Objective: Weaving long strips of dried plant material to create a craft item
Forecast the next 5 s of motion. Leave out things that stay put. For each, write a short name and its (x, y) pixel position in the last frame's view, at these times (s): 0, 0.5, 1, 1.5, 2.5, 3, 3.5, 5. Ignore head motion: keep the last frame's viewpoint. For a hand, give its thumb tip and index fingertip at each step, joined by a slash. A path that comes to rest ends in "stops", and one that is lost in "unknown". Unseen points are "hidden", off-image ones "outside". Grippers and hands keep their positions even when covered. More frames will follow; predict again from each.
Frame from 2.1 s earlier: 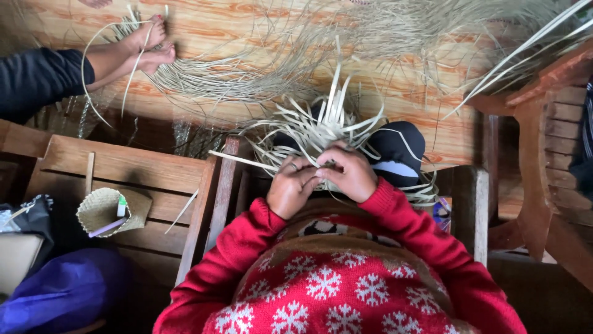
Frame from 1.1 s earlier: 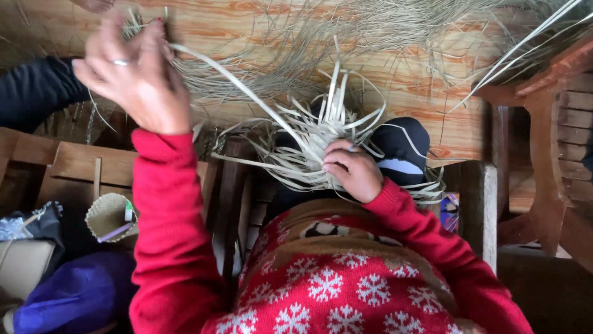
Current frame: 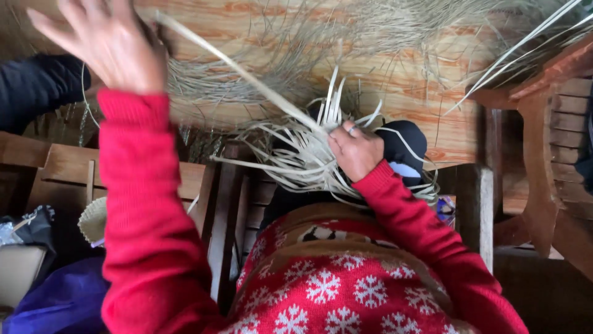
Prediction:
partly woven pale straw craft with loose strips: (320, 144) (326, 143) (324, 150) (325, 153) (336, 146) (335, 146) (335, 145) (335, 151)
left hand: (149, 31)/(136, 14) (324, 173)/(317, 163) (315, 175)/(315, 182) (324, 183)/(321, 186) (335, 159)/(333, 153) (330, 166)/(322, 167) (335, 173)/(337, 174) (324, 174)/(326, 169)
right hand: (335, 133)/(339, 141) (346, 158)/(348, 156) (339, 165)/(340, 165) (334, 183)/(335, 185) (332, 166)/(333, 173) (341, 175)/(343, 180) (332, 164)/(331, 159) (372, 160)/(372, 146)

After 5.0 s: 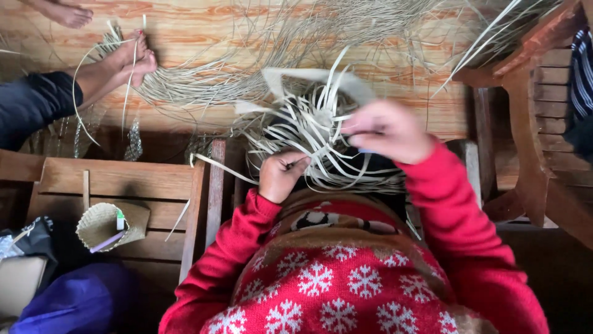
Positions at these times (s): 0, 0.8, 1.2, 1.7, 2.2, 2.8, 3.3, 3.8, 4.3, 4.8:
left hand: (310, 162)/(311, 157) (310, 157)/(311, 151) (312, 156)/(313, 149) (315, 160)/(315, 152) (315, 158)/(316, 152) (314, 156)/(316, 152) (318, 162)/(312, 163) (322, 166)/(317, 162) (319, 161)/(320, 160) (320, 156)/(320, 156)
right hand: (351, 141)/(349, 127) (332, 137)/(317, 129) (329, 174)/(333, 163) (316, 147)/(317, 144) (317, 145)/(322, 144) (323, 168)/(320, 168) (325, 151)/(329, 142) (306, 145)/(320, 145) (326, 185)/(323, 176) (322, 171)/(326, 168)

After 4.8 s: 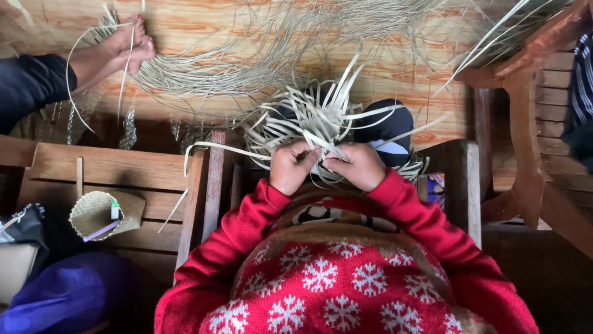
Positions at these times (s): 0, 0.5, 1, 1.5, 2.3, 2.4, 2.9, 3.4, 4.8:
right hand: (324, 167)/(328, 164) (326, 167)/(334, 158) (324, 141)/(332, 139) (314, 147)/(327, 145) (327, 165)/(336, 151) (323, 172)/(331, 163) (324, 167)/(334, 175) (323, 151)/(325, 155) (325, 188)/(334, 180)

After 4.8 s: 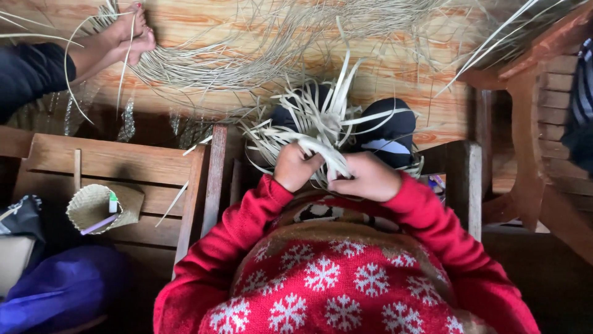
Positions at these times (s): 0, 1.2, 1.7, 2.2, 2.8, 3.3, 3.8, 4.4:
partly woven pale straw craft with loose strips: (320, 132) (312, 130) (309, 127) (309, 126) (312, 128) stops
left hand: (327, 151)/(326, 151) (315, 151)/(312, 148) (321, 150)/(316, 144) (321, 151)/(318, 146) (316, 147)/(314, 147) (311, 147)/(312, 143) (316, 144)/(313, 141) (320, 154)/(314, 145)
right hand: (327, 184)/(336, 177) (321, 153)/(324, 158) (320, 142)/(330, 137) (319, 145)/(325, 145) (326, 152)/(332, 152) (321, 171)/(326, 164) (318, 152)/(330, 170) (315, 144)/(322, 146)

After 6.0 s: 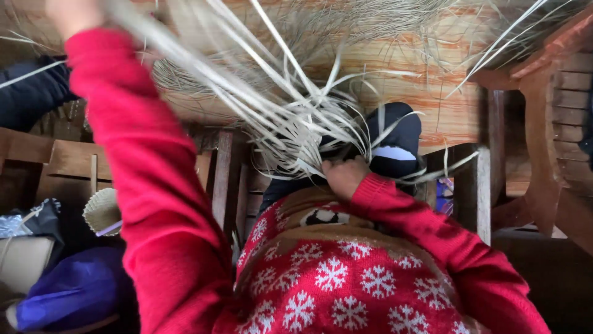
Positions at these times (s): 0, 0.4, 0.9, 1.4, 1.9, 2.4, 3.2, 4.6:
right hand: (337, 177)/(331, 171) (335, 178)/(329, 172) (413, 154)/(411, 159) (466, 151)/(474, 148) (318, 169)/(313, 160) (522, 62)/(513, 39) (317, 148)/(308, 114) (317, 153)/(314, 131)

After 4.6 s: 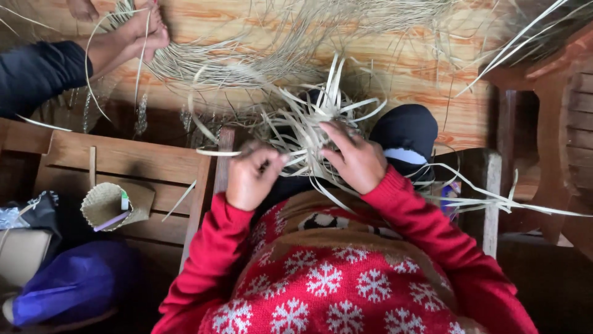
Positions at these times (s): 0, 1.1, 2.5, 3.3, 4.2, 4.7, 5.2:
partly woven pale straw craft with loose strips: (313, 137) (317, 133) (315, 129) (315, 127) (310, 125) (317, 121) (313, 127)
left hand: (287, 153)/(279, 160) (289, 151)/(286, 155) (318, 139)/(310, 128) (318, 136)/(307, 132) (326, 141)/(319, 127) (327, 133)/(320, 133) (304, 173)/(297, 178)
right hand: (323, 150)/(321, 126) (316, 192)/(329, 171) (327, 142)/(321, 132) (328, 138)/(322, 132) (323, 140)/(320, 137) (264, 221)/(266, 223) (304, 136)/(296, 130)

